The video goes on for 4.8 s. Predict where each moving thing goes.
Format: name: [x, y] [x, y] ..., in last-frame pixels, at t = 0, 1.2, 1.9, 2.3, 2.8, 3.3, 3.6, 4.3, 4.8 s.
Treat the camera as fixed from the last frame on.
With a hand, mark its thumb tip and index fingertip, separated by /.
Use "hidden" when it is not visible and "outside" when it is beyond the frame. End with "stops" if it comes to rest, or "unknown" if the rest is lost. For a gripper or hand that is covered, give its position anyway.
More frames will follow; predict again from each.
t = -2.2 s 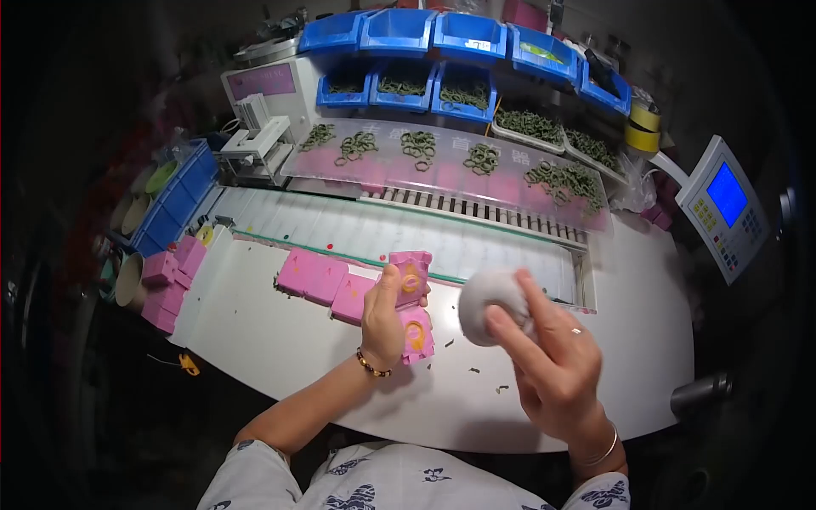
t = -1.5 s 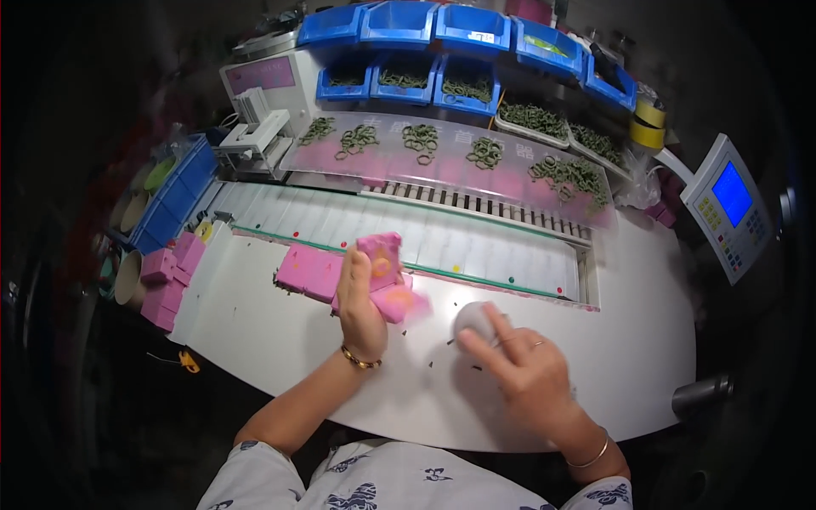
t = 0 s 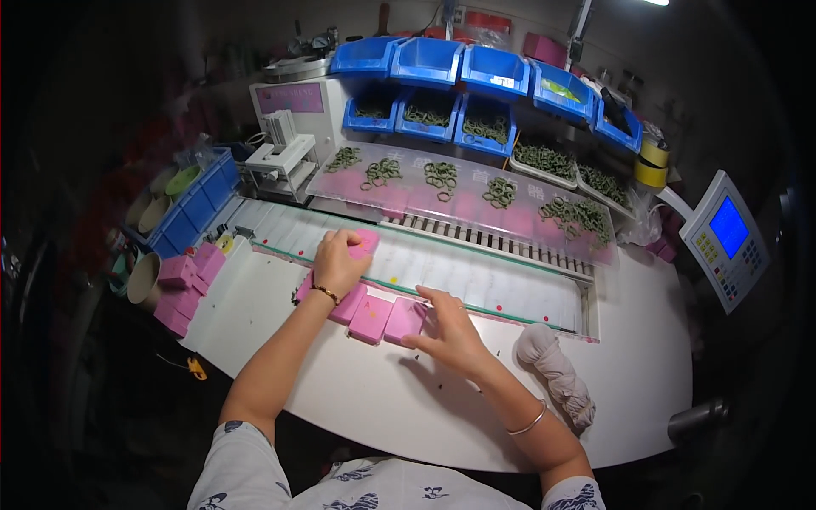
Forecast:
pink rubber mold: [360, 246] [355, 182] [355, 182] [355, 182] [355, 182] [355, 182] [355, 182] [355, 182] hidden
pink rubber mold: [405, 321] [466, 364] stops
green wax ring: hidden hidden hidden hidden hidden hidden [494, 132] [463, 209] [338, 232]
left hand: [369, 257]/[357, 240] [462, 193]/[460, 188] [463, 144]/[463, 132] [479, 137]/[480, 129] [492, 144]/[495, 140] [486, 122]/[485, 118] [494, 138]/[488, 137] [454, 218]/[472, 196] [333, 244]/[337, 222]
right hand: [405, 341]/[420, 290] [461, 387]/[469, 340] [455, 390]/[465, 345] [456, 390]/[466, 345] [455, 391]/[465, 345] [455, 390]/[465, 345] [458, 388]/[467, 344] [463, 388]/[471, 342] [466, 388]/[475, 341]

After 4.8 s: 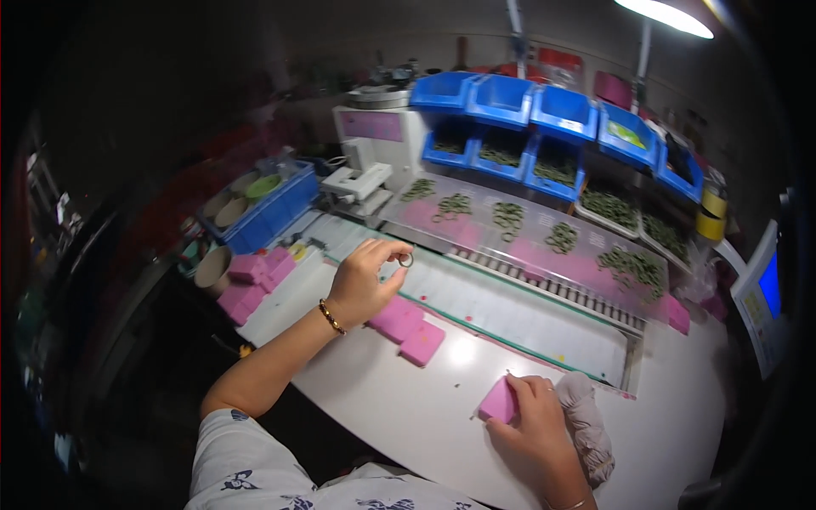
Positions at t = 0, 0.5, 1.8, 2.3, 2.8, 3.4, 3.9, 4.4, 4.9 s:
pink rubber mold: [501, 402] [502, 402] [539, 368] [504, 356] [500, 389] [496, 384] [500, 401] [501, 413] [495, 404]
green wax ring: [404, 259] [200, 242] hidden hidden hidden hidden hidden hidden hidden
green wax ring: hidden hidden [530, 367] [500, 352] [498, 382] [543, 378] [535, 371] [537, 386] [664, 291]
left hand: [398, 269]/[404, 250] [205, 246]/[200, 230] [524, 396]/[547, 346] [498, 322]/[510, 338] [511, 345]/[506, 363] [506, 331]/[512, 367] [522, 383]/[529, 381] [522, 393]/[529, 389] [521, 379]/[527, 375]
right hand: [496, 423]/[514, 380] [500, 425]/[516, 377] [554, 376]/[567, 346] [481, 405]/[484, 381] [511, 392]/[519, 381] [535, 394]/[546, 389] [528, 392]/[537, 390] [540, 390]/[546, 374] [667, 281]/[669, 279]

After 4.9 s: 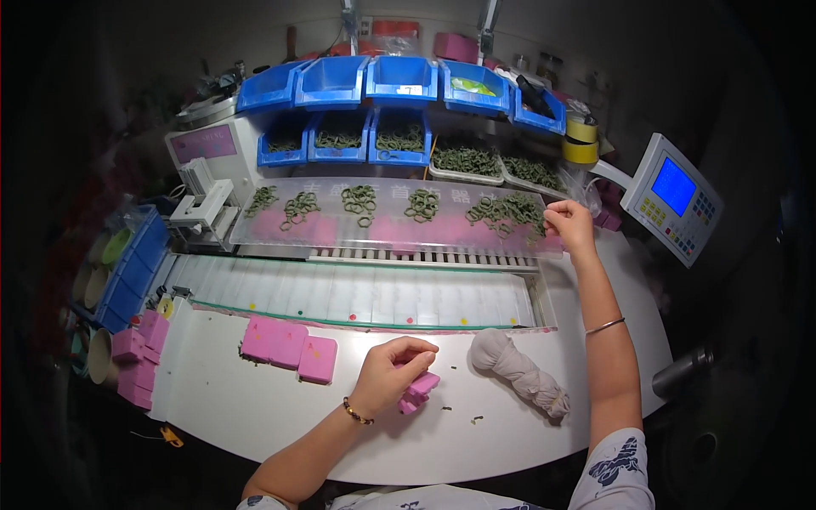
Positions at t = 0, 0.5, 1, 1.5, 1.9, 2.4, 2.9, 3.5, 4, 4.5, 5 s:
grey cloth powder bag: [518, 372] [518, 372] [518, 372] [516, 374] [502, 383] [506, 371] [529, 375] stops
pink rubber mold: [417, 390] [418, 368] [456, 364] [445, 368] [447, 376] [420, 356] [445, 377] [339, 310] [262, 281] [230, 277] [230, 277]
pink rubber mold: [318, 358] [318, 358] [318, 358] [318, 358] [318, 358] [318, 358] [318, 358] [328, 359] [337, 360] [434, 337] [430, 343]
left hand: [430, 357]/[434, 351] [405, 327]/[414, 337] [421, 310]/[442, 325] [417, 315]/[438, 331] [410, 326]/[426, 326] [396, 313]/[415, 322] [431, 352]/[435, 343] [354, 316]/[336, 298] [297, 282]/[281, 271] [450, 362]/[445, 304] [439, 372]/[429, 310]
right hand: [545, 213]/[547, 210] [473, 370]/[466, 349] [450, 387]/[434, 369] [514, 383]/[506, 340] [498, 393]/[470, 370] [511, 380]/[487, 354] [451, 372]/[455, 347] [379, 360]/[384, 322] [341, 379]/[338, 325] [427, 370]/[442, 306] [454, 347]/[451, 310]

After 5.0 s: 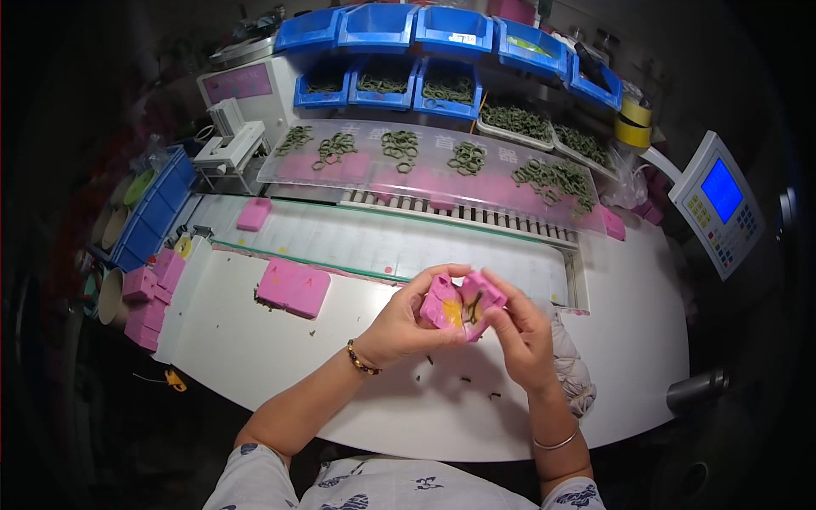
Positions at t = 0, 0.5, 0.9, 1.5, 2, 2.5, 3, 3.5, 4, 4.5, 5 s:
grey cloth powder bag: [567, 365] [567, 365] [567, 365] [567, 365] [567, 365] [567, 365] [567, 365] [567, 365] [567, 365] [571, 317] [504, 377]
pink rubber mold: [462, 306] [458, 334] [425, 338] [426, 338] [437, 368] [437, 350] [443, 359] [439, 356] [426, 316] [440, 339] [438, 352]
green wax ring: [472, 307] [448, 319] [428, 328] [430, 340] [472, 313] [470, 311] [488, 307] [584, 182] hidden hidden hidden
left hand: [464, 339]/[462, 271] [450, 304]/[455, 302] [427, 286]/[439, 304] [418, 280]/[429, 299] [462, 327]/[475, 331] [452, 325]/[458, 323] [466, 346]/[473, 332] [459, 327]/[462, 320] [420, 276]/[426, 292] [434, 293]/[446, 310] [440, 310]/[442, 304]
right hand: [485, 314]/[486, 273] [472, 321]/[463, 296] [433, 349]/[452, 292] [440, 359]/[444, 357] [477, 340]/[474, 340] [464, 343]/[474, 334] [496, 305]/[494, 290] [585, 170]/[586, 172] [568, 306]/[572, 274] [564, 340]/[564, 300] [500, 393]/[477, 371]

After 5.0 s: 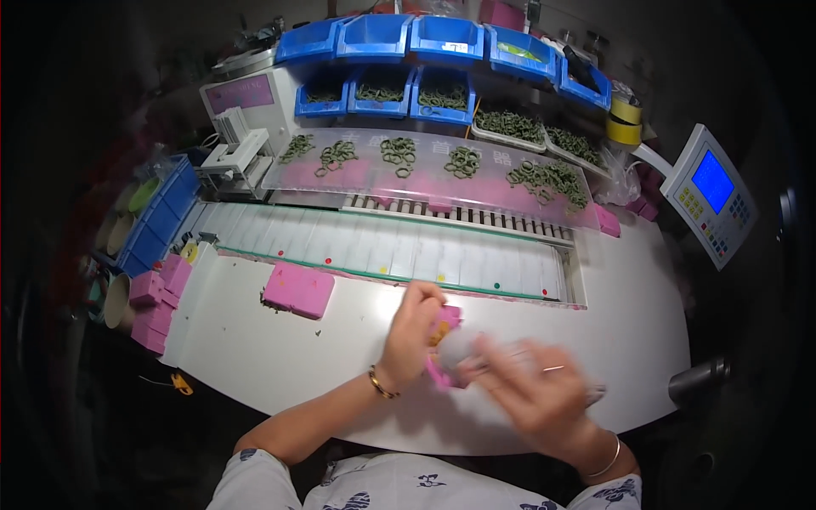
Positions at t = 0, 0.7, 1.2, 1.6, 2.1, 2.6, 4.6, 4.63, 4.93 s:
grey cloth powder bag: [504, 363] [558, 348] stops
pink rubber mold: [441, 344] [440, 322] [431, 318] [358, 254] [292, 226] [227, 213] stops
pink rubber mold: [312, 293] [312, 293] [312, 293] [312, 293] [312, 293] [313, 297] [464, 337] [458, 335] [433, 330]
left hand: [441, 306]/[443, 301] [439, 299]/[447, 298] [449, 336]/[426, 305] [356, 249]/[352, 237] [309, 237]/[296, 222] [319, 320]/[337, 273] [460, 300]/[476, 308] [455, 293]/[474, 306] [426, 281]/[442, 290]
right hand: [502, 383]/[479, 362] [496, 352]/[496, 313] [462, 323]/[470, 309] [465, 347]/[465, 330] [489, 388]/[489, 389] [461, 350]/[460, 344] [483, 330]/[472, 293] [478, 330]/[472, 288] [441, 343]/[452, 305]

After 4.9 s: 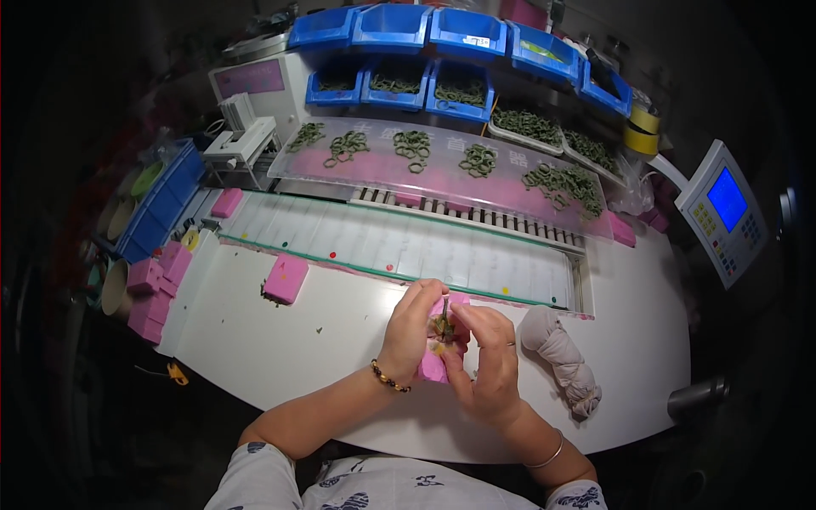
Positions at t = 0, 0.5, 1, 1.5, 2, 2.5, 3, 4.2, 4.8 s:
pink rubber mold: [441, 338] [448, 345] [447, 349] [456, 355] [462, 369] [458, 383] [456, 382] [479, 335] [460, 332]
green wax ring: [441, 328] [446, 339] [448, 337] [481, 321] [489, 320] [493, 326] [589, 194] hidden hidden
left hand: [434, 283]/[450, 293] [446, 294]/[450, 303] [443, 299]/[450, 304] [451, 304]/[458, 311] [471, 327]/[470, 326] [472, 330]/[463, 355] [477, 328]/[459, 351] [449, 296]/[483, 316] [444, 277]/[462, 301]
right hand: [446, 349]/[460, 311] [469, 338]/[474, 312] [449, 351]/[457, 323] [483, 327]/[486, 319] [495, 319]/[490, 314] [484, 330]/[488, 321] [588, 198]/[591, 196] [482, 357]/[483, 338] [515, 367]/[511, 341]

